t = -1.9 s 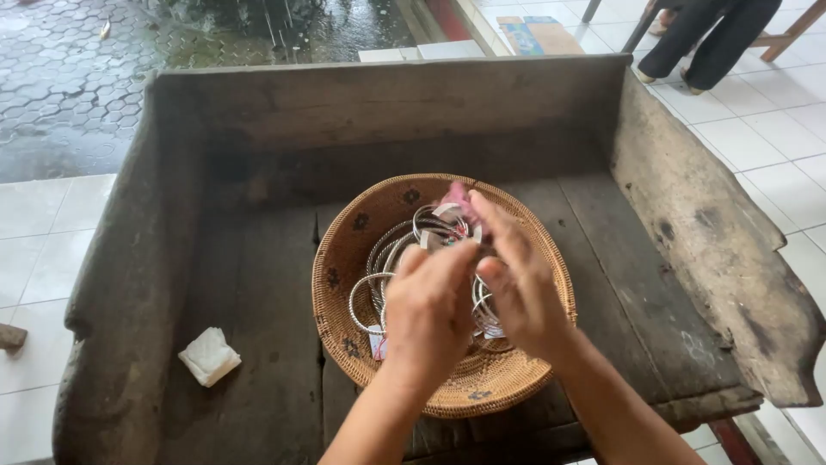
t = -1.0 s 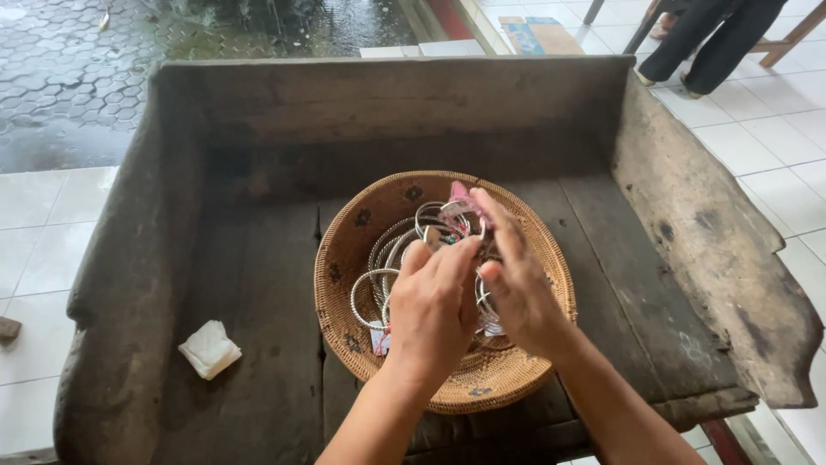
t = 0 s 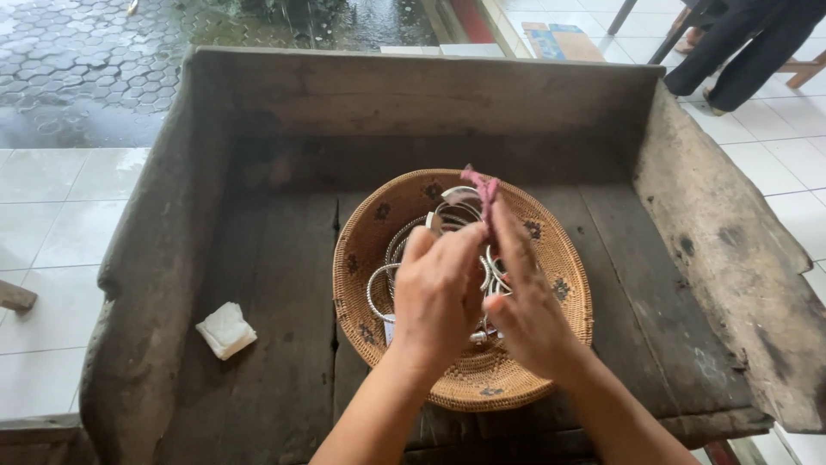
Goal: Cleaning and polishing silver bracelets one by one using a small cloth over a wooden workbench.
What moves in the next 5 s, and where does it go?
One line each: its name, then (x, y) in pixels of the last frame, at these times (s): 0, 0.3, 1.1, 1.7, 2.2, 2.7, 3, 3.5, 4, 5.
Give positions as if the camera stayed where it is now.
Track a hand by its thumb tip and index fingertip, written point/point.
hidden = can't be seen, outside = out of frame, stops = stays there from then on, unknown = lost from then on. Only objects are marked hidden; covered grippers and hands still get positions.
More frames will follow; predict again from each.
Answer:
wide engraved silver cuff bracelet: (458, 211) (452, 208) (451, 208) (487, 223) (506, 234) (503, 229) (454, 206) (487, 222) (512, 240) (507, 236)
small pink polishing cloth: (484, 190) (480, 194) (477, 191) (492, 198) (504, 206) (506, 202) (483, 194) (503, 198) (510, 208) (507, 206)
left hand: (474, 254)/(494, 230) (467, 253)/(484, 223) (461, 259)/(475, 224) (492, 268)/(513, 246) (504, 275)/(527, 261) (509, 269)/(520, 251) (471, 246)/(479, 223) (486, 264)/(508, 244) (504, 276)/(525, 259) (488, 274)/(524, 266)
right hand: (490, 305)/(487, 204) (480, 319)/(478, 210) (486, 304)/(492, 214) (516, 274)/(506, 188) (526, 255)/(509, 189) (522, 251)/(520, 194) (476, 307)/(486, 227) (502, 268)/(518, 192) (511, 278)/(518, 203) (509, 274)/(514, 200)

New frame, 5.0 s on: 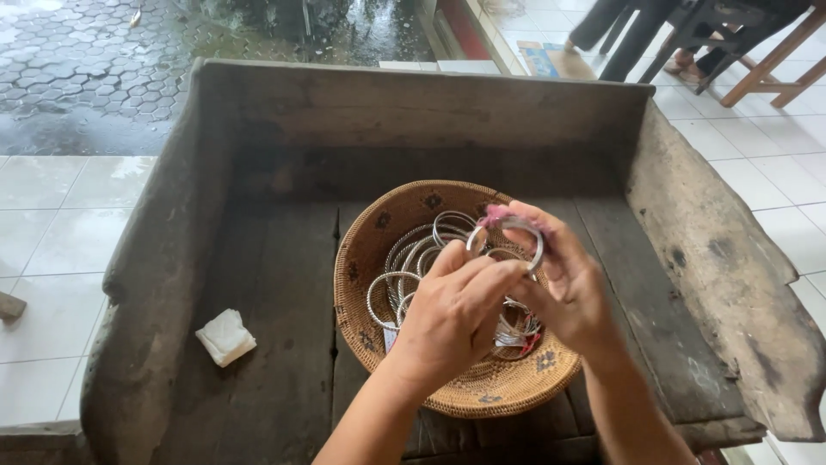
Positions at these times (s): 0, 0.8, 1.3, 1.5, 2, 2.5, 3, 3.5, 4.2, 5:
wide engraved silver cuff bracelet: (506, 244) (468, 219) (515, 247) (506, 244) (475, 217) (499, 262) (516, 253) (519, 253) (515, 244) (514, 239)
small pink polishing cloth: (506, 216) (499, 213) (515, 226) (507, 220) (493, 216) (513, 224) (514, 220) (524, 219) (506, 218) (506, 213)
left hand: (488, 281)/(523, 273) (473, 262)/(489, 237) (509, 287)/(531, 269) (500, 277)/(520, 261) (480, 255)/(491, 230) (509, 290)/(497, 266) (519, 284)/(505, 246) (522, 285)/(511, 239) (524, 276)/(514, 246) (513, 287)/(503, 247)
right hand: (508, 281)/(513, 210) (494, 297)/(495, 247) (514, 289)/(510, 213) (507, 280)/(524, 206) (493, 288)/(477, 246) (527, 267)/(514, 211) (540, 265)/(529, 205) (531, 270)/(539, 212) (532, 261)/(515, 206) (515, 274)/(517, 209)

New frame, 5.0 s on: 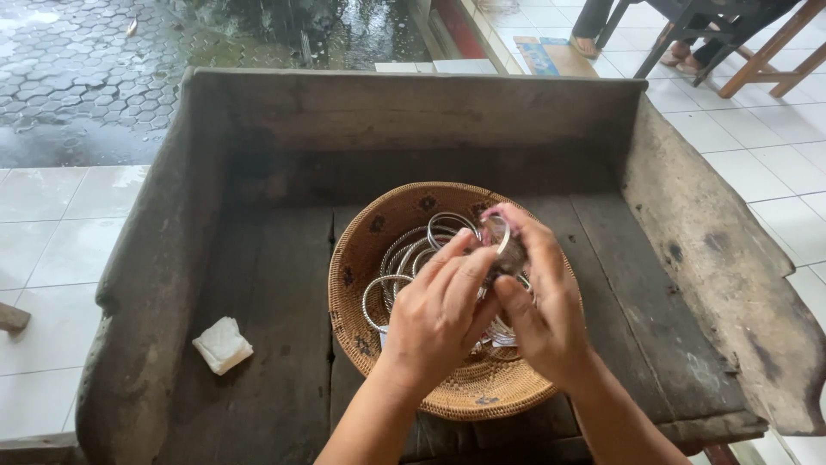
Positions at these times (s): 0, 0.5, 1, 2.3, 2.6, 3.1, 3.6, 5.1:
wide engraved silver cuff bracelet: (503, 243) (498, 245) (518, 274) (497, 243) (476, 256) (482, 252) (489, 255) (487, 257)
small pink polishing cloth: (494, 217) (498, 223) (513, 240) (521, 271) (502, 293) (508, 269) (542, 249) (508, 262)
left hand: (504, 291)/(493, 251) (504, 283)/(489, 237) (516, 305)/(517, 272) (502, 278)/(493, 283) (476, 260)/(481, 222) (499, 275)/(482, 228) (498, 270)/(488, 222) (502, 286)/(493, 230)
right hand: (505, 278)/(507, 212) (511, 266)/(510, 220) (536, 263)/(521, 233) (514, 267)/(523, 265) (499, 286)/(513, 276) (506, 270)/(517, 266) (553, 238)/(562, 235) (513, 291)/(512, 274)

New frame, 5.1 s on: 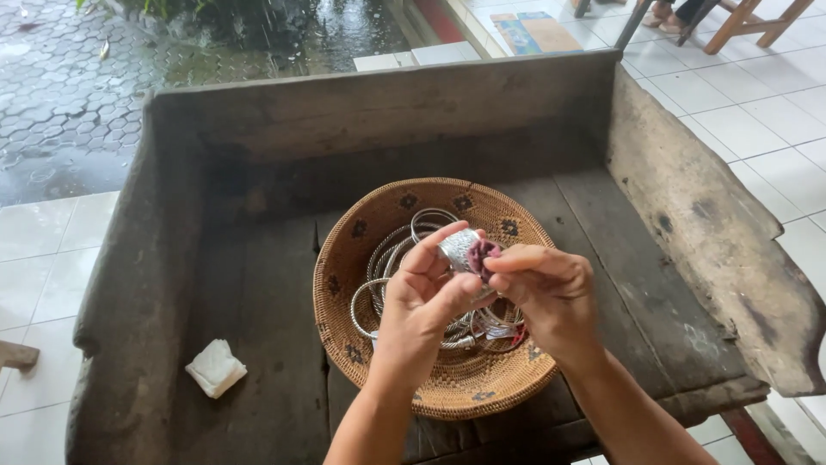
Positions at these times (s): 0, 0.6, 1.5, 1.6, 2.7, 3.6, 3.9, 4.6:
wide engraved silver cuff bracelet: (463, 253) (457, 249) (476, 267) (485, 267) (482, 266) (451, 252) (475, 257) (462, 257)
small pink polishing cloth: (485, 256) (479, 253) (492, 251) (495, 248) (498, 252) (465, 266) (494, 256) (485, 245)
left hand: (479, 282)/(469, 225) (475, 276)/(456, 221) (501, 303)/(476, 231) (511, 305)/(482, 235) (509, 306)/(478, 232) (436, 252)/(452, 220) (491, 293)/(475, 224) (488, 289)/(466, 228)
right hand: (493, 285)/(491, 268) (492, 276)/(485, 263) (502, 274)/(499, 260) (505, 266)/(503, 252) (510, 268)/(505, 258) (468, 280)/(464, 277) (503, 277)/(499, 269) (494, 258)/(488, 252)

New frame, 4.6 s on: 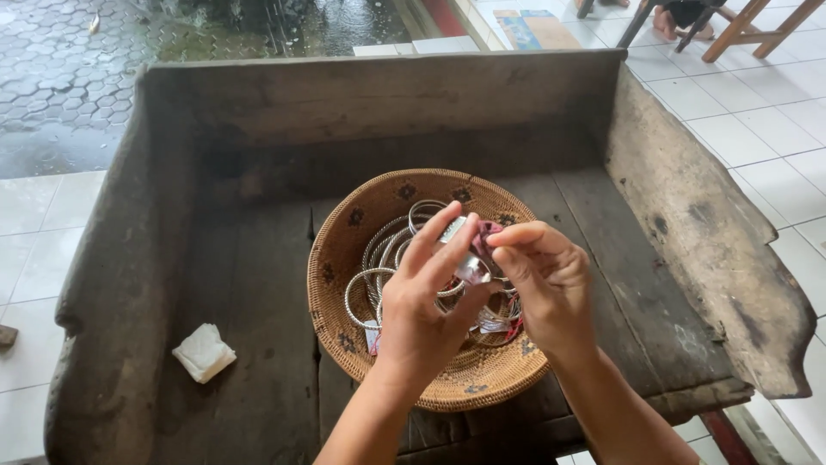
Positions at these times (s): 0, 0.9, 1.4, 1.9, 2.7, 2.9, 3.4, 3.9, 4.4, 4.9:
wide engraved silver cuff bracelet: (466, 251) (454, 244) (435, 251) (457, 243) (439, 248) (456, 256) (494, 266) (471, 231) (455, 224) (459, 228)
small pink polishing cloth: (489, 239) (472, 252) (461, 268) (484, 240) (452, 272) (465, 267) (499, 218) (477, 244) stops
left hand: (490, 284)/(472, 221) (447, 249)/(459, 215) (404, 230)/(440, 232) (475, 270)/(456, 212) (411, 229)/(445, 228) (439, 240)/(459, 246) (497, 289)/(497, 278) (482, 280)/(483, 239) (472, 271)/(475, 248) (482, 272)/(486, 252)
right hand: (498, 253)/(492, 246) (476, 273)/(475, 268) (456, 285)/(460, 283) (491, 259)/(488, 257) (450, 290)/(449, 288) (468, 287)/(465, 284) (510, 213)/(503, 212) (478, 266)/(480, 250) (483, 259)/(484, 249) (486, 251)/(485, 247)

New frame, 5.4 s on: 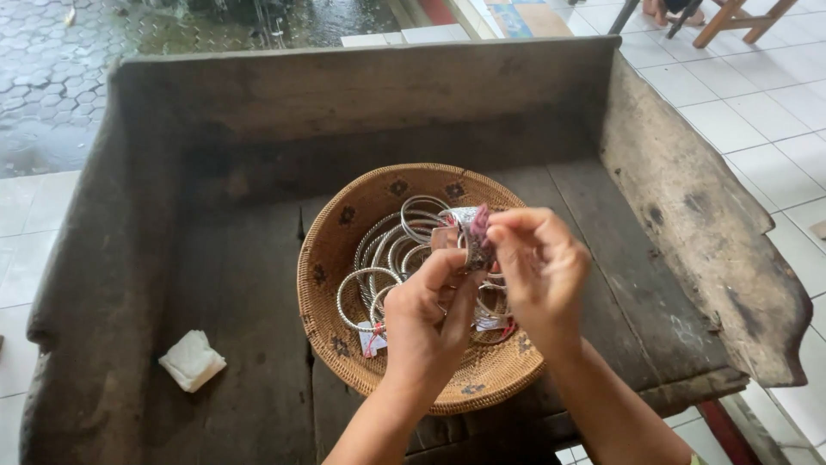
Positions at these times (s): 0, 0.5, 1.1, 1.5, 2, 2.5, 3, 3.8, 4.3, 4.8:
small pink polishing cloth: (480, 229) (476, 226) (470, 229) (474, 219) (473, 232) (475, 229) (483, 224) (512, 221) (490, 233) (482, 228)
left hand: (480, 277)/(484, 266) (478, 272)/(482, 264) (469, 265)/(469, 259) (470, 276)/(474, 265) (460, 271)/(472, 259) (465, 277)/(475, 266) (479, 277)/(481, 276) (460, 274)/(464, 278) (478, 274)/(479, 276) (475, 272)/(475, 273)
right hand: (491, 233)/(491, 225) (486, 232)/(486, 222) (476, 240)/(475, 235) (490, 224)/(486, 224) (470, 245)/(473, 244) (483, 236)/(480, 236) (495, 219)/(491, 217) (523, 206)/(520, 192) (502, 234)/(502, 224) (491, 243)/(494, 235)

